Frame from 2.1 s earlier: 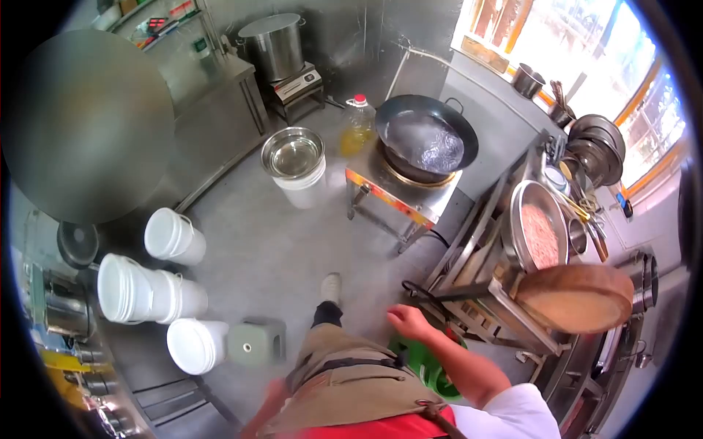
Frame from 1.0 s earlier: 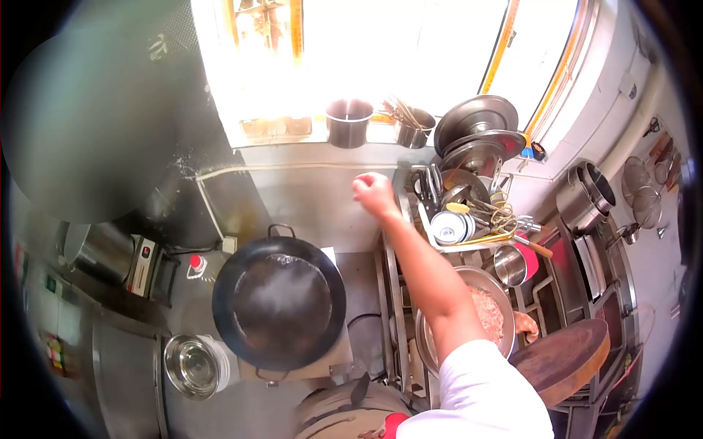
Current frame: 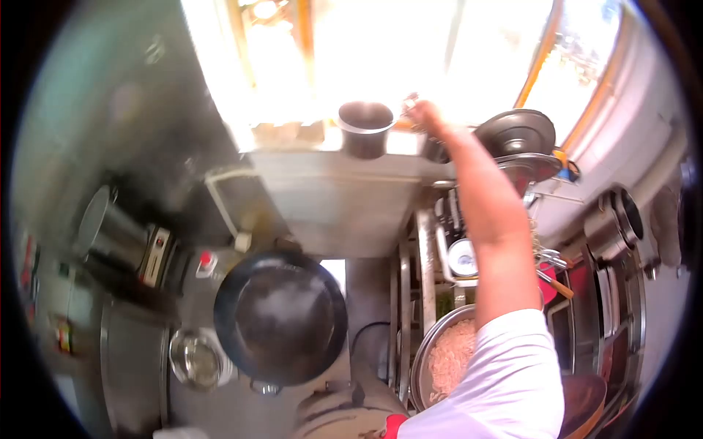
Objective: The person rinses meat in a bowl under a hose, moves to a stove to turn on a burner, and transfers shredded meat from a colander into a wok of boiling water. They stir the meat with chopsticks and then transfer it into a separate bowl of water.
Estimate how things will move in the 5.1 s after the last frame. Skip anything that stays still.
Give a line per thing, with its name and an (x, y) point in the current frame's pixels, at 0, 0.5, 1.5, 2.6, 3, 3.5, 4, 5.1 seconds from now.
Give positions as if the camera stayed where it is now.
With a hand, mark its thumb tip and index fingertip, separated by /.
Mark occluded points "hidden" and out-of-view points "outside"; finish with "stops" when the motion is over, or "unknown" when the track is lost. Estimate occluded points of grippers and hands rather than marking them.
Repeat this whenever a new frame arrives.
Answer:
pair of long wooden chopsticks: (417, 112) (432, 105) (223, 417) (341, 424) (354, 432) (337, 417) (344, 425) outside
left hand: outside (238, 419)/(245, 421) (210, 422)/(219, 418) outside outside (337, 437)/outside (357, 417)/(364, 423) (442, 375)/(441, 360)
right hand: (413, 111)/(411, 112) (535, 205)/(519, 208) outside (376, 420)/(366, 412) (387, 413)/(378, 407) (366, 433)/(374, 417) outside outside

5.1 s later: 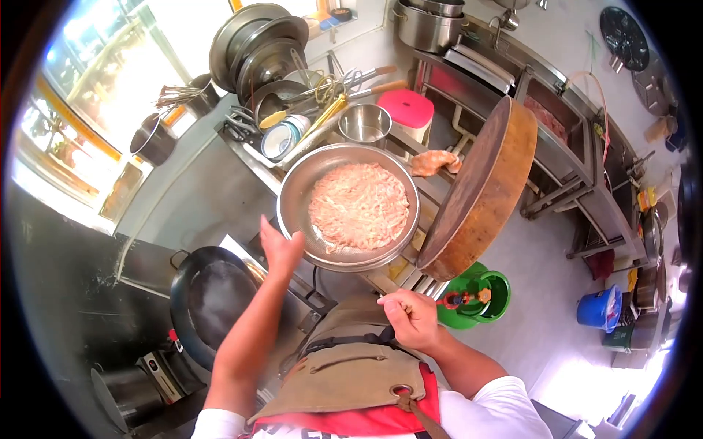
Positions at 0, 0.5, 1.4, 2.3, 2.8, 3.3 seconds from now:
pair of long wooden chopsticks: (384, 301) (408, 315) (425, 301) (436, 308) (411, 299) (427, 290)
bunch of raw pink meat strips: (358, 206) (360, 204) (337, 97) (369, 202) (333, 113) (330, 115)
left hand: (298, 228)/(289, 218) (370, 202)/(369, 193) outside (370, 199)/(370, 195) outside outside
right hand: (388, 304)/(384, 302) (391, 311)/(392, 309) (402, 307)/(399, 307) (422, 305)/(420, 311) (392, 300)/(392, 303) (409, 269)/(401, 268)

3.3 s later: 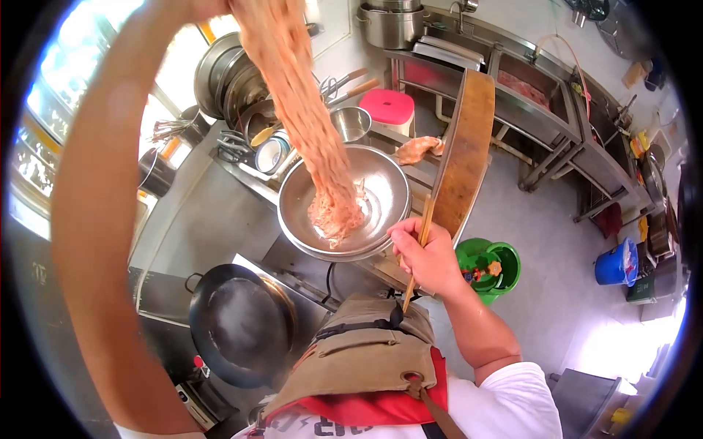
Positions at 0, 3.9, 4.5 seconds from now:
pair of long wooden chopsticks: (420, 250) hidden (347, 28)
bunch of raw pink meat strips: (301, 110) hidden (298, 84)

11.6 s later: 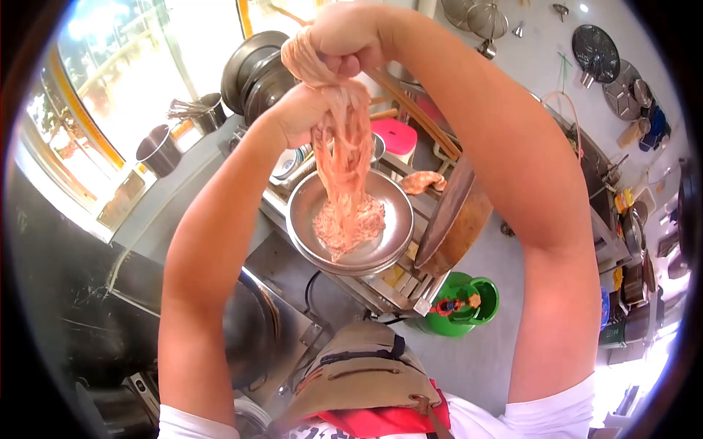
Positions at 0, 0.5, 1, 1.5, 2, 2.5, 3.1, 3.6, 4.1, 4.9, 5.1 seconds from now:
pair of long wooden chopsticks: (390, 90) (387, 193) (366, 224) (401, 77) hidden hidden hidden hidden (373, 172) (362, 267) (370, 262)
bunch of raw pink meat strips: (341, 137) (327, 113) (336, 98) (300, 97) (318, 100) (192, 106) (121, 255) (213, 141) (352, 199) (348, 232) (349, 231)
left hand: (351, 105)/(359, 99) (354, 2)/(344, 16) outside/(266, 13) (230, 44)/(229, 60) (158, 130)/(162, 146) (111, 209)/(120, 221) (107, 248)/(117, 255) (198, 124)/(211, 129) (347, 148)/(354, 156) (338, 235)/(333, 221) (337, 238)/(333, 232)
right hand: (305, 58)/(312, 66) (372, 149)/(373, 129) (334, 175)/(336, 172) outside/(358, 9) (285, 130)/(289, 144) (272, 171)/(272, 182) (263, 111)/(256, 121) outside (365, 116)/(349, 124) (356, 216)/(352, 221) (364, 215)/(362, 222)

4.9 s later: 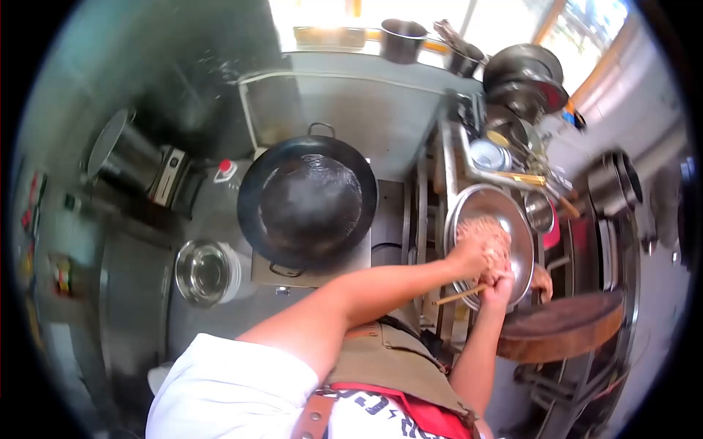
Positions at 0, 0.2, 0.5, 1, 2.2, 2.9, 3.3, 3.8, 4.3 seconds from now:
pair of long wooden chopsticks: (470, 292) (471, 293) (478, 290) (475, 293) (469, 295) (469, 295) (469, 295) (456, 307) (478, 287)
left hand: (491, 257)/(499, 244) (487, 257)/(488, 250) (484, 263)/(485, 255) (483, 263)/(486, 253) (483, 263)/(483, 258) (483, 265)/(484, 256) (483, 267)/(484, 256) (494, 254)/(498, 243) (496, 267)/(500, 256)
right hand: (507, 256)/(504, 257) (506, 260)/(501, 263) (501, 258)/(501, 263) (500, 259)/(499, 265) (495, 254)/(487, 252) (497, 253)/(489, 254) (496, 254)/(489, 254) (504, 252)/(487, 245) (504, 250)/(501, 239)

